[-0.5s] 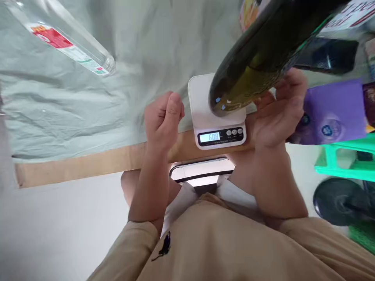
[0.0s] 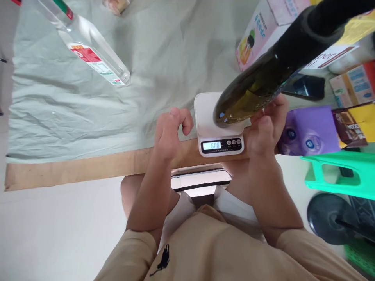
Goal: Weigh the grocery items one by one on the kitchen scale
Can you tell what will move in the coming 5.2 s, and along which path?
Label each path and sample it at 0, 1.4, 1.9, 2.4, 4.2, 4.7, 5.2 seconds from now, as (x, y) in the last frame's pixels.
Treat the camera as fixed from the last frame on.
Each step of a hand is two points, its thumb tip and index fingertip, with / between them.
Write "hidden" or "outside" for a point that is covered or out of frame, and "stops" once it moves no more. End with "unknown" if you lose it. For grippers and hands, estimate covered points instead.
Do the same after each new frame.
dark green pump bottle: (267, 76) (319, 64) (308, 46) (298, 46) (315, 22) stops
clear bottle with red and green label: (91, 52) (91, 52) (91, 52) (91, 52) (164, 91) (264, 71) (251, 87)
left hand: (170, 99)/(182, 139) (208, 131)/(219, 100) (189, 123)/(201, 91) (150, 110)/(160, 78) (161, 139)/(152, 83) (243, 156)/(240, 86) (231, 132)/(223, 95)
right hand: (261, 121)/(263, 95) (262, 94)/(365, 47) (264, 69)/(339, 20) (258, 82)/(344, 33) (146, 125)/(164, 65) (251, 112)/(288, 58) (242, 111)/(250, 71)

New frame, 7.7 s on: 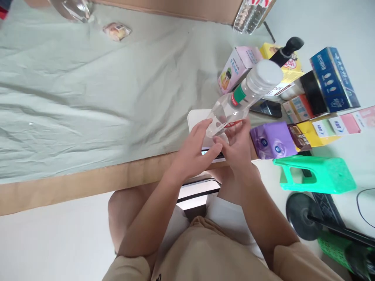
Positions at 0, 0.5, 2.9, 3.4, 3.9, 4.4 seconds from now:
dark green pump bottle: (277, 60) (277, 60) (252, 73) (268, 76) (230, 95) (231, 100)
clear bottle with red and green label: (231, 108) (230, 109) (221, 57) (221, 57) (221, 57) hidden
left hand: (220, 143)/(216, 121) (214, 135)/(216, 120) (253, 86)/(249, 79) (275, 101)/(261, 70) (229, 120)/(223, 102) (214, 128)/(197, 104)
right hand: (211, 136)/(232, 111) (208, 129)/(225, 107) (234, 94)/(253, 84) (269, 107)/(264, 85) unknown

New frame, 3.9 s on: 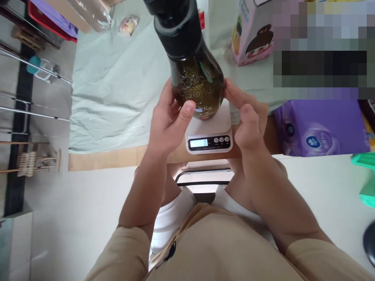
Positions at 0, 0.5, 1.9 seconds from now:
left hand: (190, 106)/(193, 81) (171, 119)/(164, 89) (193, 122)/(177, 76)

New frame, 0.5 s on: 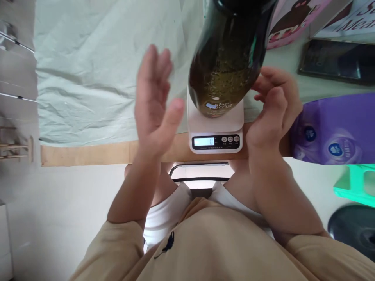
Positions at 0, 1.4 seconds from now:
left hand: (184, 115)/(170, 71) (204, 119)/(186, 54)
right hand: (274, 92)/(260, 70) (265, 91)/(256, 80)

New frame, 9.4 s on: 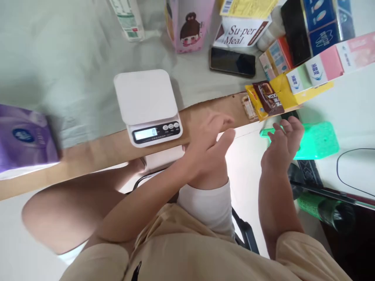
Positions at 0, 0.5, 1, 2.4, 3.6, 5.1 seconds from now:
brown cocoa snack packet: (268, 98) (268, 95) (272, 84) (142, 98) (56, 110) (62, 145)
left hand: (227, 132)/(232, 134) (277, 108)/(270, 96) (271, 110)/(273, 83) (103, 96)/(113, 108) (44, 119)/(77, 119) (51, 161)/(68, 152)
right hand: (271, 136)/(284, 123) (267, 124)/(275, 105) (270, 129)/(277, 100) (183, 90)/(182, 82) (91, 147)/(81, 121) (80, 158)/(80, 139)

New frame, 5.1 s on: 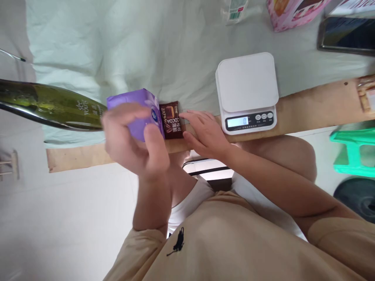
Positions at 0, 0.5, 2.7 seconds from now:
purple tissue pack: (135, 113) (136, 118) (165, 120)
brown cocoa snack packet: (171, 120) (170, 124) (194, 123)
left hand: (204, 129)/(198, 124) (160, 140)/(156, 115) (319, 124)/(290, 79)
right hand: (181, 133)/(175, 117) (179, 140)/(173, 134) unknown

